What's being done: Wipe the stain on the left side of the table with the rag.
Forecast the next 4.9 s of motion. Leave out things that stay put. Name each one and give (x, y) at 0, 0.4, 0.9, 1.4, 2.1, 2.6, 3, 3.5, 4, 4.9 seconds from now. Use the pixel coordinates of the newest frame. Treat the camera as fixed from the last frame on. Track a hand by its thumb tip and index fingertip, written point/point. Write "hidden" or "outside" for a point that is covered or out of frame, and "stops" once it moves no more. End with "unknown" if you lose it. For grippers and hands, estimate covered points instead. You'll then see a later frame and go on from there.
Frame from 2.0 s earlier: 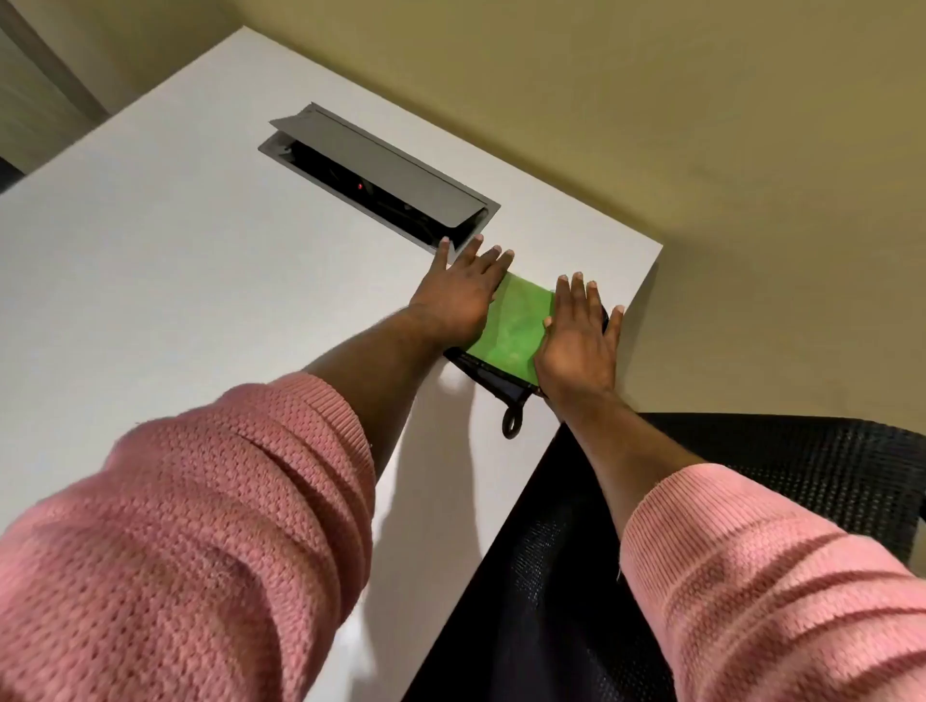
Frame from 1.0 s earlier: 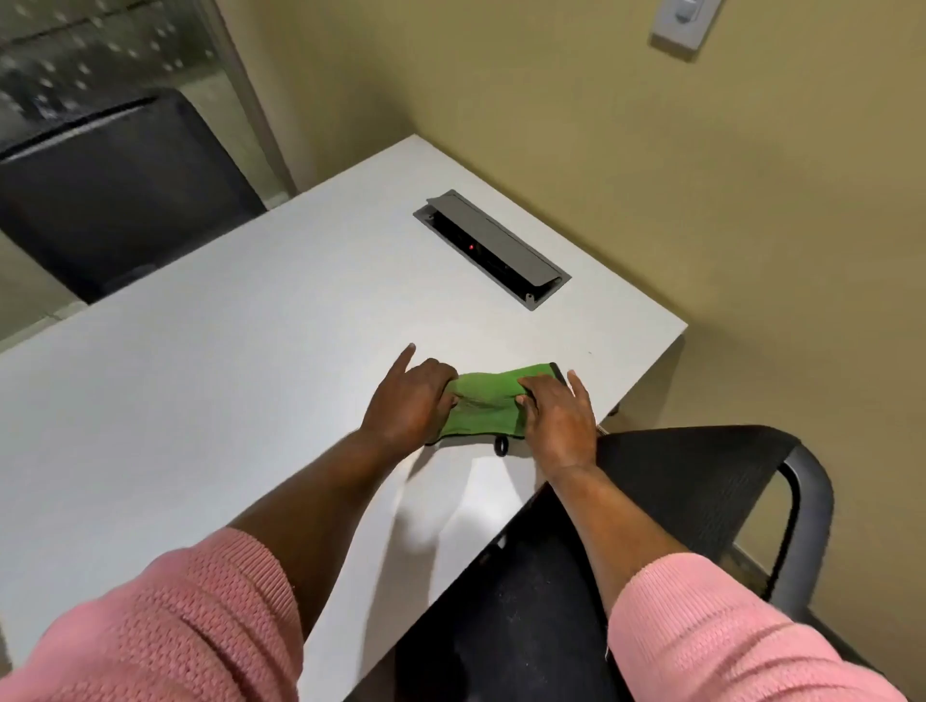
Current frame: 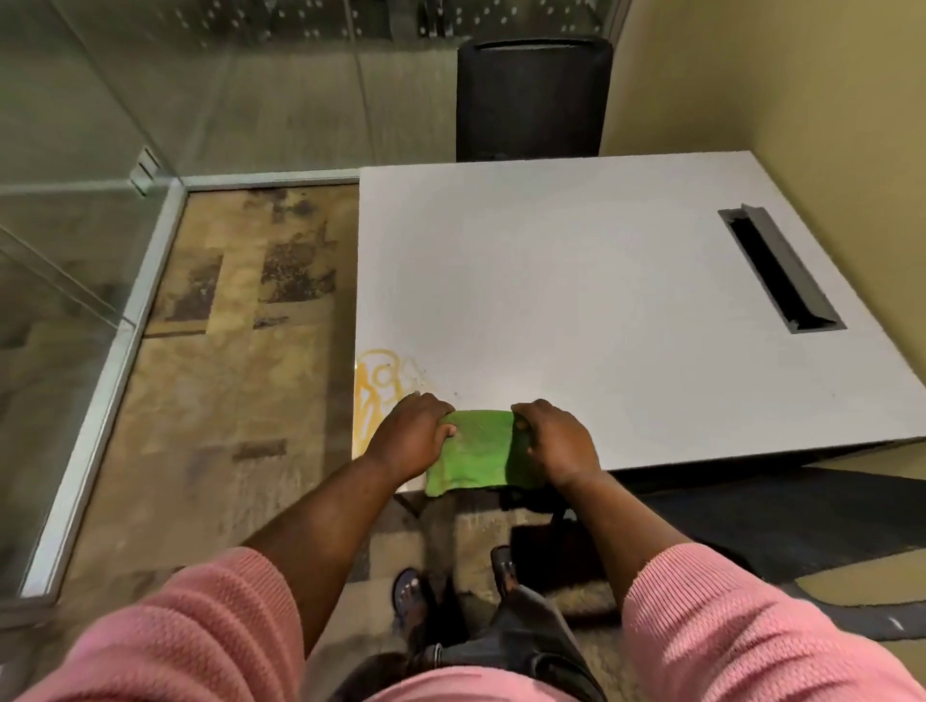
green rag with black trim: (479, 450) (462, 455) (480, 444) (456, 439) (435, 429) (444, 447) (461, 436) (463, 425) (436, 392) (387, 369)
left hand: (450, 426)/(449, 415) (434, 436)/(425, 416) (470, 433)/(441, 409) (513, 430)/(462, 414) (479, 431)/(460, 414) (481, 441)/(433, 422) (489, 457)/(470, 412) (487, 441)/(471, 398) (458, 400)/(437, 366) (409, 377)/(383, 348)
right hand: (529, 440)/(512, 409) (499, 432)/(490, 417) (511, 401)/(501, 381) (512, 408)/(505, 383) (488, 387)/(478, 363) (487, 386)/(477, 361) (487, 384)/(477, 361) (483, 391)/(476, 361) (481, 380)/(472, 354) (476, 382)/(468, 355)

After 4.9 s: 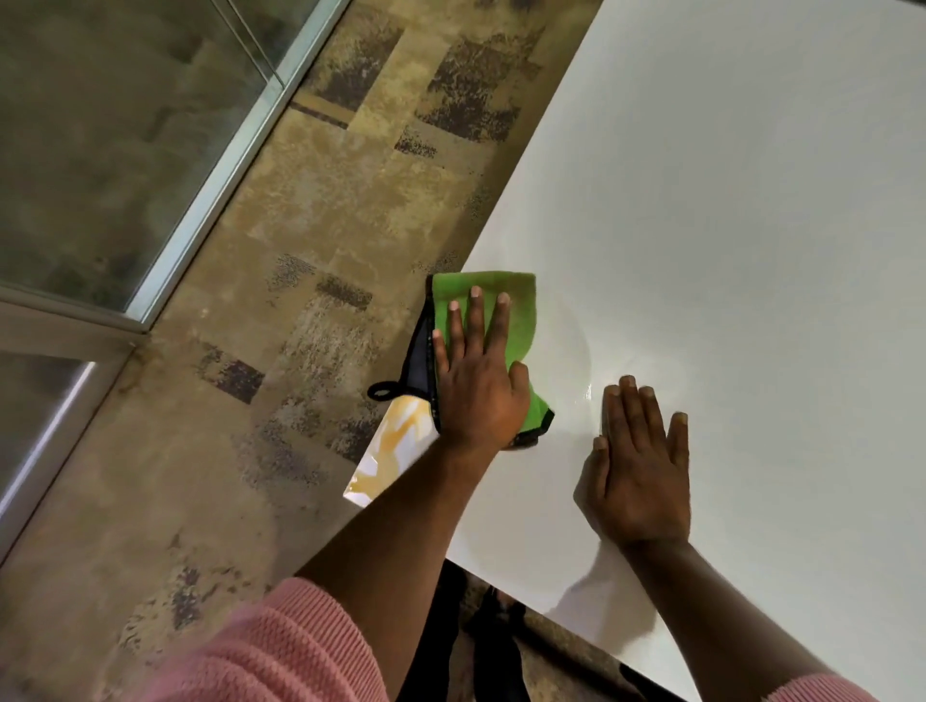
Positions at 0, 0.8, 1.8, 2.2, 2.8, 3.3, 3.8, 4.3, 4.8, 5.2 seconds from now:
green rag with black trim: (482, 347) (476, 354) (429, 498) (410, 474) (549, 600) (558, 620) (425, 521) (395, 493) (437, 387) (478, 302)
left hand: (508, 378)/(495, 309) (503, 367)/(486, 301) (458, 494)/(430, 428) (434, 470)/(397, 415) (572, 588)/(509, 548) (572, 599)/(502, 568) (438, 501)/(373, 476) (402, 474)/(363, 417) (455, 364)/(420, 313) (508, 309)/(495, 245)
right hand: (608, 445)/(622, 390) (608, 446)/(623, 391) (607, 447)/(622, 392) (614, 449)/(627, 394) (608, 445)/(623, 393) (607, 442)/(623, 390) (605, 446)/(622, 393) (497, 449)/(523, 398) stops

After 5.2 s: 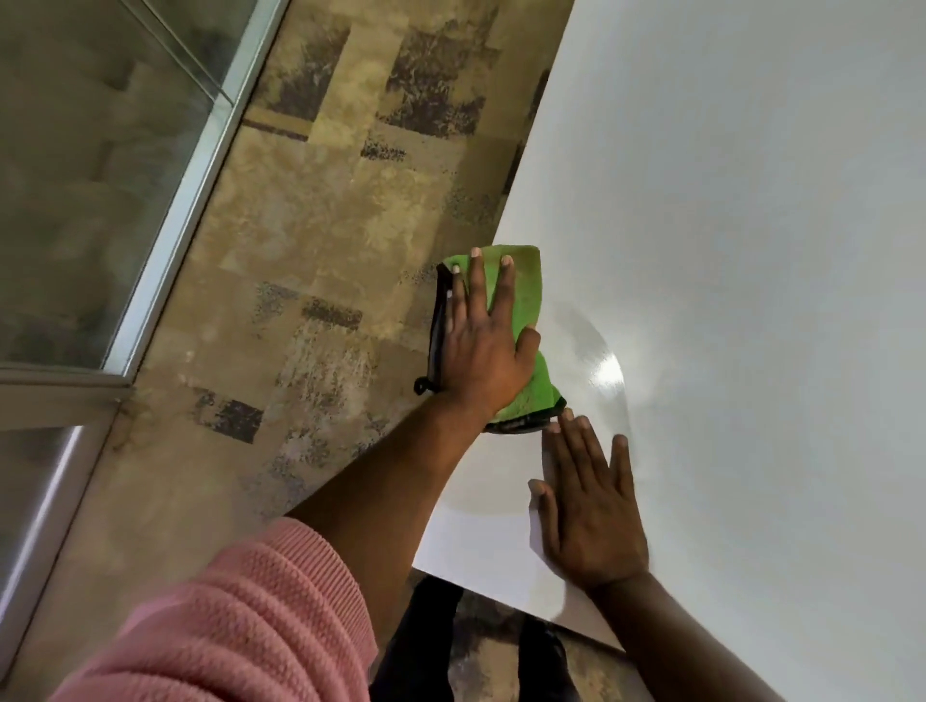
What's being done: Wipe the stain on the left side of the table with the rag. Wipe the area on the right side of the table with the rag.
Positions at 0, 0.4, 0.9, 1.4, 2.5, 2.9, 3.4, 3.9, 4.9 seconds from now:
green rag with black trim: (498, 333) (509, 364) (541, 469) (530, 524) (635, 496) (633, 450) (542, 315) (544, 290) (661, 488)
left hand: (531, 337)/(506, 270) (547, 365)/(529, 296) (571, 491)/(590, 428) (511, 617)/(507, 564) (511, 458)/(496, 407) (503, 453)/(480, 394) stops
right hand: (546, 479)/(557, 422) (570, 478)/(576, 423) (622, 527)/(609, 480) (638, 564)/(626, 520) (618, 497)/(664, 448) (574, 443)/(632, 390) (485, 327)/(513, 260) (494, 302)/(521, 248) (608, 496)/(646, 439)

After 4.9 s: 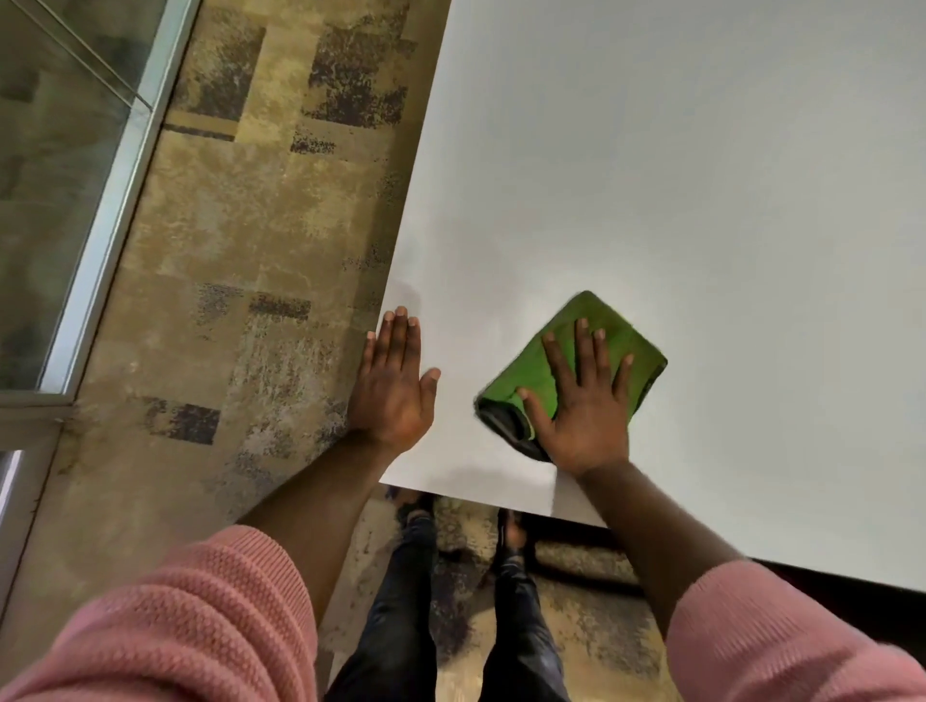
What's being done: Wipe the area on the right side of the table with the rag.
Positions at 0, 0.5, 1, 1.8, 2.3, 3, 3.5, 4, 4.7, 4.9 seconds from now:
green rag with black trim: (570, 373) (497, 470) (531, 460) (424, 454) (359, 442) (368, 421) (399, 280) (390, 346) (482, 462) (490, 473)
left hand: (431, 369)/(407, 323) (475, 422)/(449, 365) (569, 494)/(527, 422) (455, 466)/(408, 429) (381, 454)/(319, 460) (360, 416)/(344, 406) (402, 259)/(379, 244) (392, 353)/(368, 311) (534, 500)/(534, 441) (507, 493)/(494, 439)
right hand: (528, 387)/(555, 337) (554, 458)/(556, 404) (652, 430)/(643, 386) (596, 444)/(608, 387) (477, 400)/(479, 347) (477, 400)/(476, 347) (476, 400)/(477, 346) (482, 392)/(480, 344) (572, 429)/(565, 385) (564, 438)/(548, 394)

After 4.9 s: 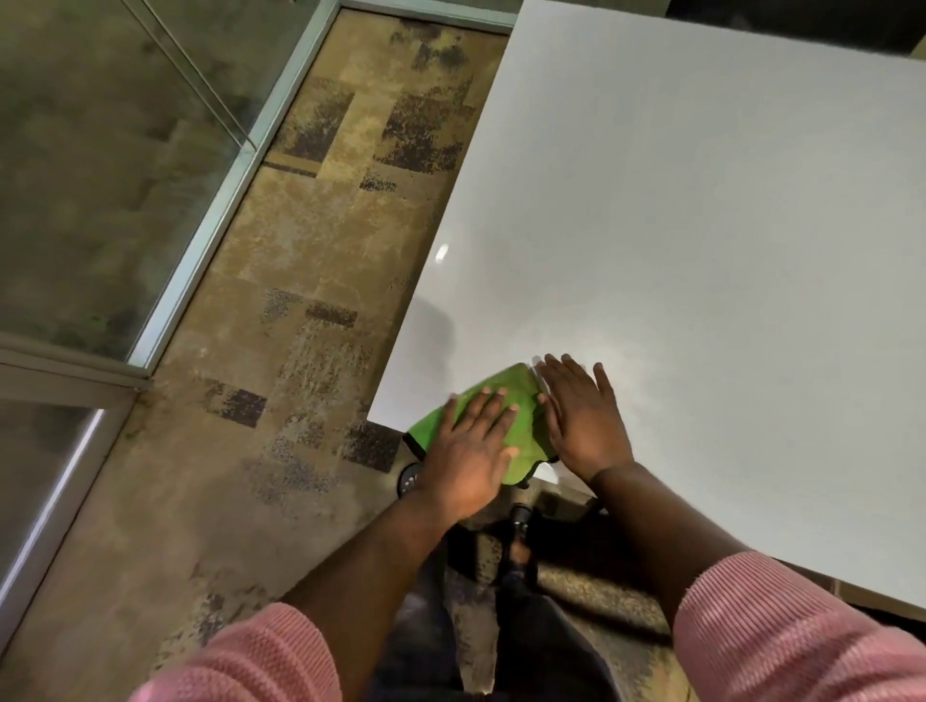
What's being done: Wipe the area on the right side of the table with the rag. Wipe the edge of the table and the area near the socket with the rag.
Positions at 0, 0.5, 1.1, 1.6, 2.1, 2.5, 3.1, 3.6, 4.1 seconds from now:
green rag with black trim: (485, 423) (486, 443) (541, 434) (671, 410) outside outside outside outside outside
left hand: (497, 440)/(492, 397) (441, 431)/(431, 409) (485, 412)/(484, 403) (621, 370)/(624, 356) (903, 456)/(910, 442) outside outside outside outside
right hand: (547, 397)/(540, 364) (527, 406)/(505, 370) (611, 449)/(598, 415) (750, 471)/(761, 442) outside outside outside outside outside

